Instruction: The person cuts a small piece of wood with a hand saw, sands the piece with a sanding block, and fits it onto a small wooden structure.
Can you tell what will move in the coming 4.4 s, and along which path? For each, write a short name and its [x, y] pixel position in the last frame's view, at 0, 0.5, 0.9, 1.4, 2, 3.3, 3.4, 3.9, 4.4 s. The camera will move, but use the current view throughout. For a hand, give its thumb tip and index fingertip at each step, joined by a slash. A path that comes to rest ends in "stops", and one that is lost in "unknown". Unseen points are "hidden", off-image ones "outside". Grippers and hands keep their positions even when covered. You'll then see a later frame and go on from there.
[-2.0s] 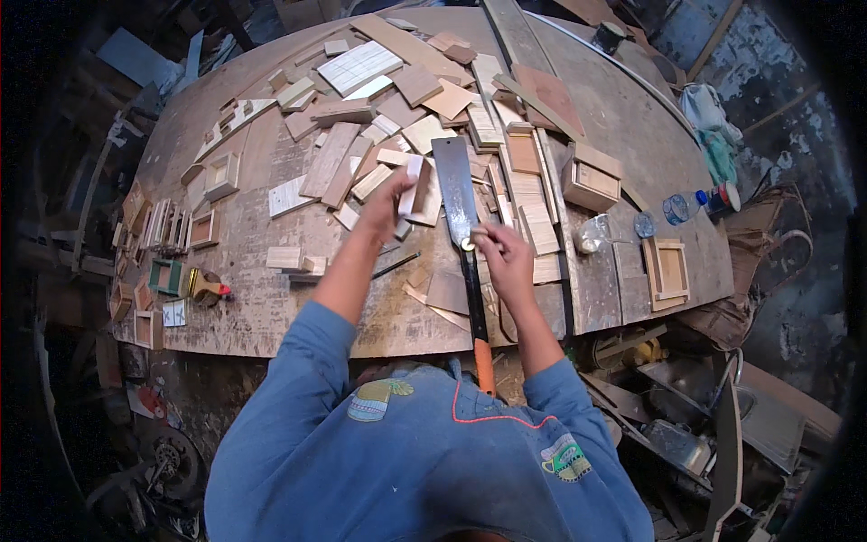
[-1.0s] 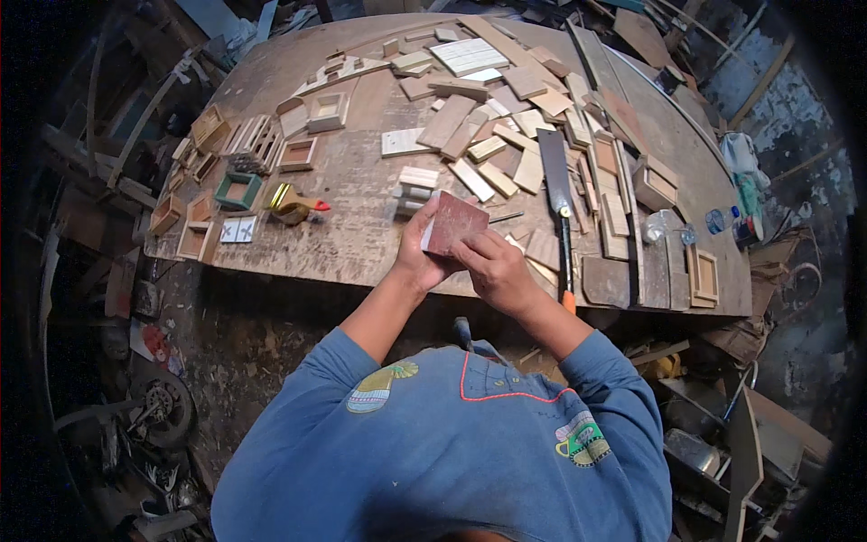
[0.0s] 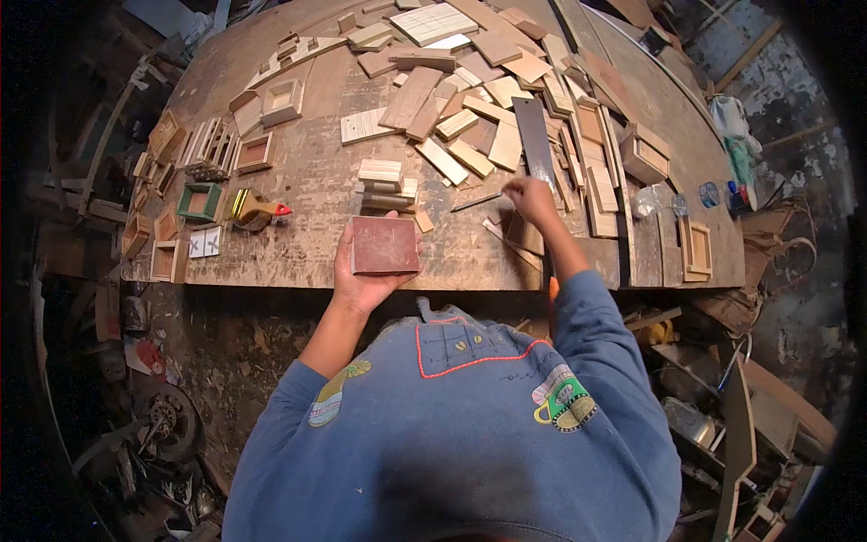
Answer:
reddish-brown sanding block: [385, 245] [435, 217] [442, 207] [429, 234] [499, 144] stops
small flat tan wood piece: hidden [493, 202] [446, 218] [440, 229] [528, 175] [410, 184] stops
left hand: [346, 224]/[396, 213] [397, 192]/[443, 188] [414, 183]/[455, 185] [408, 199]/[453, 208] [487, 190]/[491, 196] [381, 242]/[383, 234] [381, 242]/[384, 234] [384, 245]/[387, 236] [386, 249]/[388, 242]
right hand: [504, 195]/[502, 189] [497, 202]/[493, 196] [460, 219]/[452, 205] [459, 227]/[450, 215] [527, 181]/[528, 173] [417, 193]/[416, 183] [417, 192]/[416, 182] [425, 183]/[422, 174] [418, 191]/[416, 180]

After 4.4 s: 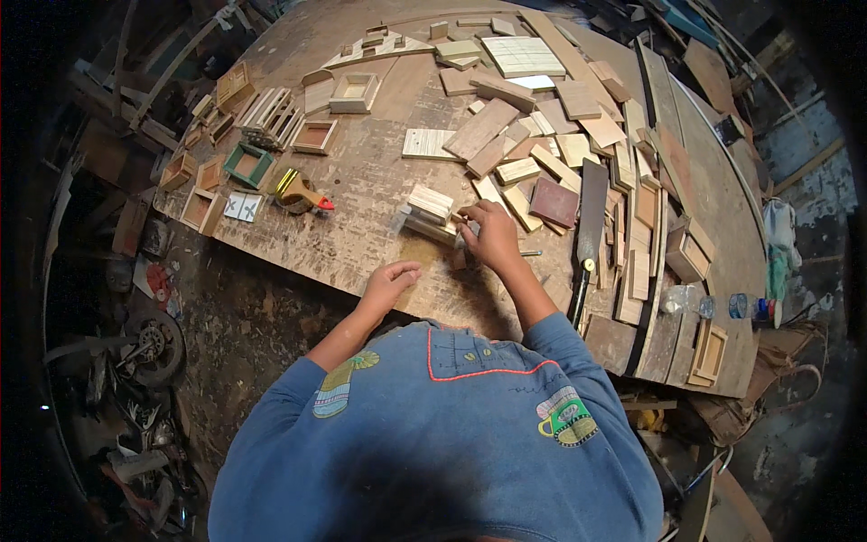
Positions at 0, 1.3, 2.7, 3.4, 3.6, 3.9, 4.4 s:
small flat tan wood piece: [458, 217] [493, 230] hidden hidden hidden hidden hidden
small pale wood block: hidden hidden hidden hidden [514, 372] [531, 424] [562, 456]
left hand: [415, 272]/[419, 265] [422, 288]/[428, 279] [464, 333]/[469, 330] [495, 331]/[491, 330] [516, 366]/[513, 370] [537, 413]/[532, 423] [556, 457]/[548, 452]
right hand: [463, 227]/[464, 215] [477, 262]/[488, 251] [494, 402]/[494, 401] [505, 391]/[505, 390] [516, 397]/[518, 395] [528, 428]/[536, 424] [554, 463]/[569, 458]

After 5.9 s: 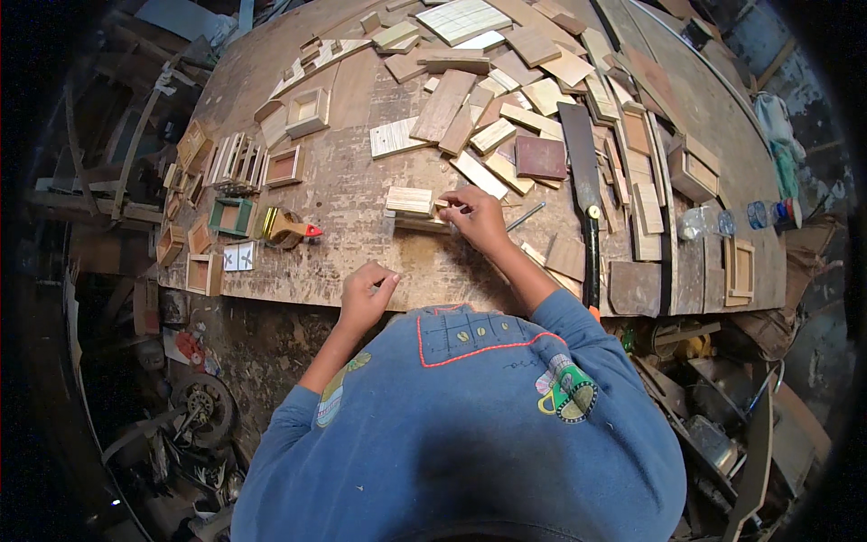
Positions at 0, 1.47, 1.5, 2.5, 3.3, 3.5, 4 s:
small flat tan wood piece: hidden hidden hidden hidden [479, 231] [478, 230] [463, 199]
small pale wood block: [442, 203] [442, 203] [441, 203] [443, 197] [513, 218] stops
left hand: [395, 278]/[393, 279] [395, 286]/[394, 286] [395, 286]/[394, 286] [392, 286]/[391, 286] [413, 264]/[410, 263] [427, 267]/[423, 265] [410, 278]/[407, 276]
right hand: [446, 212]/[444, 198] [452, 213]/[442, 197] [453, 213]/[443, 197] [452, 207]/[451, 195] [518, 222]/[521, 210] [488, 237]/[492, 225] [461, 207]/[456, 193]

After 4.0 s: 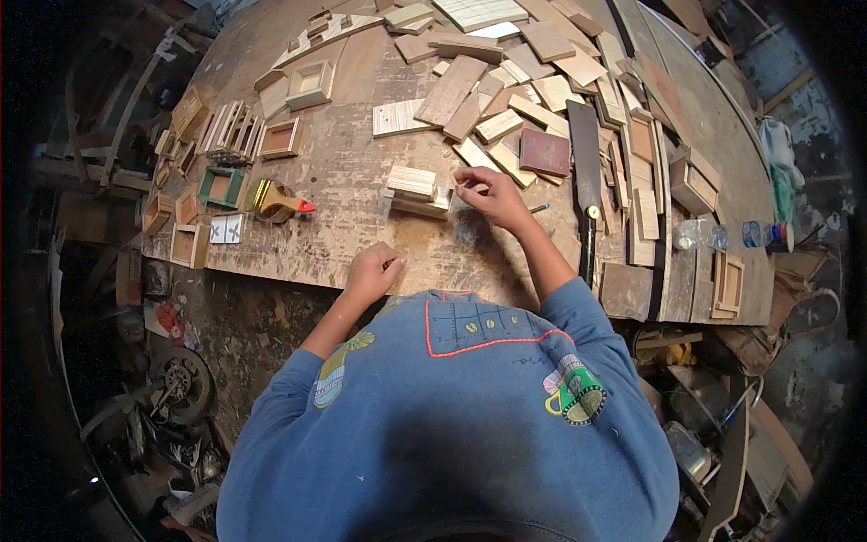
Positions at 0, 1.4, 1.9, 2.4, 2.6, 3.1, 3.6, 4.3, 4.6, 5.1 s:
small flat tan wood piece: [463, 186] [445, 188] stops

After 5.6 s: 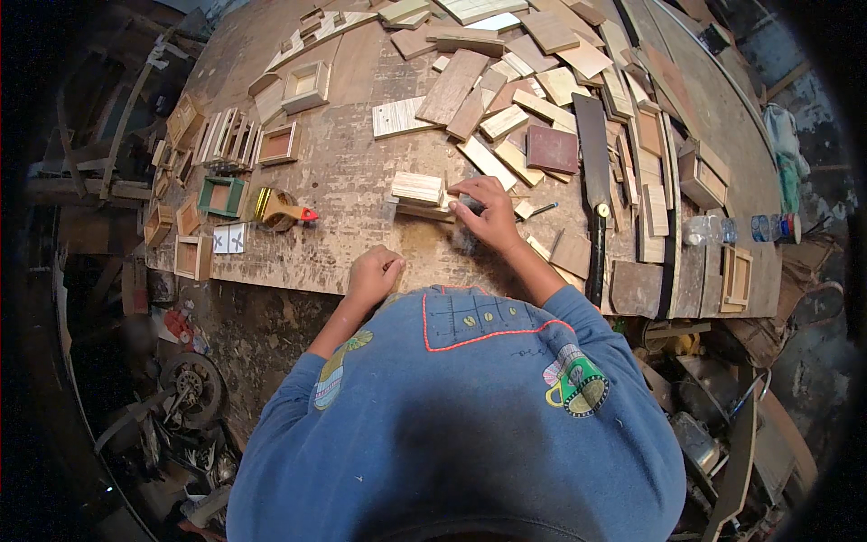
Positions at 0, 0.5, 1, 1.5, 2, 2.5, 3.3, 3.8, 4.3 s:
small flat tan wood piece: [451, 195] [461, 159] [465, 168] [467, 207] [491, 195] stops
small pale wood block: [524, 209] hidden hidden hidden hidden [516, 210] [452, 197] [455, 202] [510, 196]
left hand: [401, 263]/[398, 264] [401, 262]/[398, 263] [408, 251]/[410, 239] [436, 243]/[439, 228] [439, 247]/[441, 246] [433, 240]/[434, 241] [418, 250]/[420, 252] [417, 249]/[419, 252] [423, 246]/[425, 248]
right hand: [455, 206]/[456, 190] [469, 167]/[465, 156] [469, 170]/[472, 162] [477, 209]/[471, 199] [507, 219]/[509, 206] [516, 219]/[517, 201] [460, 201]/[460, 189] [458, 210]/[455, 191] [502, 200]/[501, 186]

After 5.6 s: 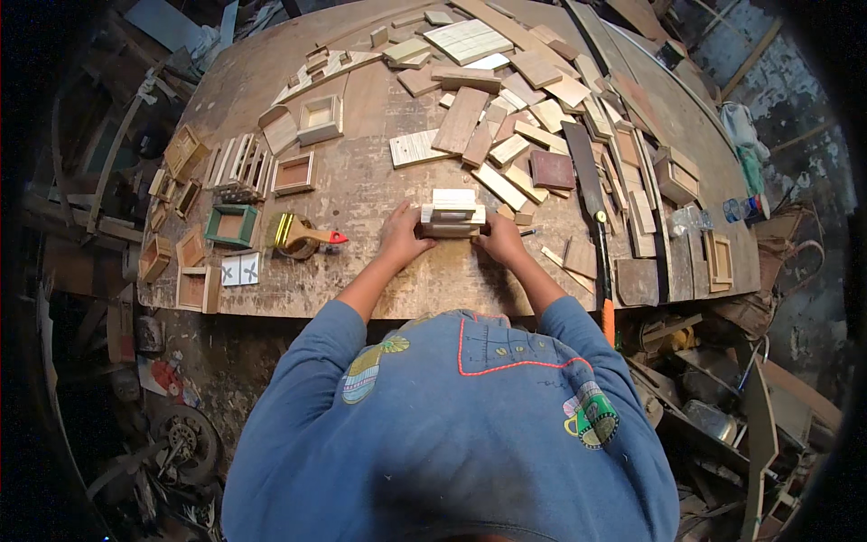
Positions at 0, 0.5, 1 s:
small tiered wooden structure: [451, 214] [414, 190] [388, 179]
left hand: [430, 242]/[421, 208] [412, 232]/[399, 222] [388, 210]/[363, 198]
right hand: [475, 238]/[477, 219] [454, 214]/[452, 191] [500, 217]/[480, 212]

